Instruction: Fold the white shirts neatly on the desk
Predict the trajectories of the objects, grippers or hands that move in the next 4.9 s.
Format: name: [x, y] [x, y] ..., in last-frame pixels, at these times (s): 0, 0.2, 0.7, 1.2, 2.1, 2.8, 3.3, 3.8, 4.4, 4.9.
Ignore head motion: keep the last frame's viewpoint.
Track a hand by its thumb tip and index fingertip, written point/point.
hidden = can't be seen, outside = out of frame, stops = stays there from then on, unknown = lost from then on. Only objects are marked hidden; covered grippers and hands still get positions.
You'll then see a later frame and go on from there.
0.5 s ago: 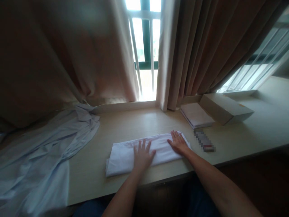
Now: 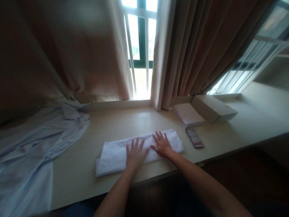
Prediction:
left hand: [148, 149]/[144, 140] [148, 149]/[145, 140] [127, 150]/[126, 141] [119, 154]/[117, 146] [106, 152]/[102, 151] [102, 164]/[99, 162] [104, 161]/[104, 161] [108, 159]/[107, 158] [108, 155]/[109, 157] [115, 163]/[113, 153]
right hand: [153, 145]/[155, 135] [148, 150]/[150, 140] stops

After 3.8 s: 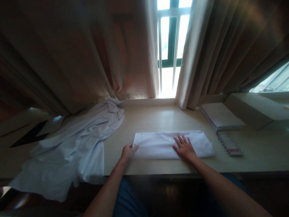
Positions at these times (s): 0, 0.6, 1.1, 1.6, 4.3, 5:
left hand: [140, 146]/[138, 145] [140, 142]/[140, 145] [146, 150]/[144, 142] [149, 151]/[146, 142] [149, 145]/[145, 137] [151, 144]/[144, 136]

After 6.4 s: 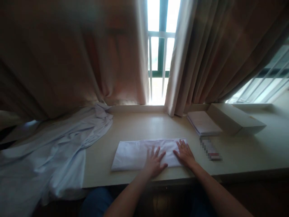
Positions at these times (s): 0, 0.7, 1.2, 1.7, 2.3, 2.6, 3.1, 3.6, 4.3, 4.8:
folded white shirt: [151, 154] [154, 155] [152, 154] [153, 154] [153, 153] [154, 154] [154, 154] [152, 152] [152, 153] [159, 152]
left hand: [166, 165]/[165, 152] [128, 154]/[127, 145] [129, 151]/[128, 144] stops
right hand: [175, 151]/[178, 142] [174, 153]/[176, 144] [174, 151]/[176, 143] [153, 160]/[155, 148] [166, 157]/[166, 147] unknown

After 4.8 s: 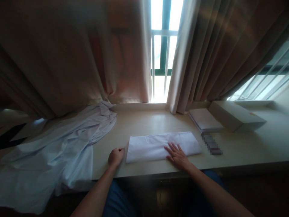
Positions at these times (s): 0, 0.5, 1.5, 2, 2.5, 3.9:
left hand: [124, 148]/[123, 151] [139, 150]/[136, 152] [133, 142]/[134, 141] [165, 139]/[162, 140] [176, 145]/[174, 143] [162, 150]/[159, 141]
right hand: [167, 157]/[165, 147] [170, 150]/[167, 144] [159, 140]/[158, 144] unknown

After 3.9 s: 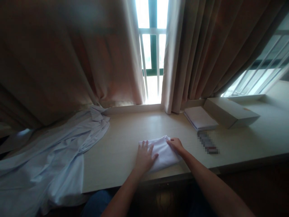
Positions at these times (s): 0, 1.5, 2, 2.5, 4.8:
left hand: [157, 155]/[153, 145] [157, 155]/[154, 146] [149, 140]/[149, 140] [148, 144]/[145, 145] [146, 168]/[143, 156]
right hand: [168, 141]/[169, 145] [169, 145]/[170, 144] [169, 148]/[169, 147] unknown

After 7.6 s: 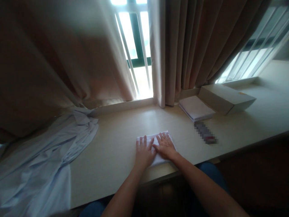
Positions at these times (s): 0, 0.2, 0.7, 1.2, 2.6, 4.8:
right hand: [153, 145]/[156, 136] [156, 142]/[161, 134] [156, 142]/[161, 133] [158, 143]/[162, 133] [145, 152]/[146, 143] unknown

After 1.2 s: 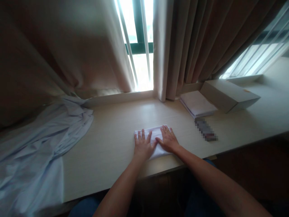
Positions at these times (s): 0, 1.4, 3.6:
left hand: [157, 141]/[151, 131] [150, 142]/[150, 133] [156, 143]/[150, 132]
right hand: [157, 138]/[161, 128] [143, 149]/[144, 139] unknown

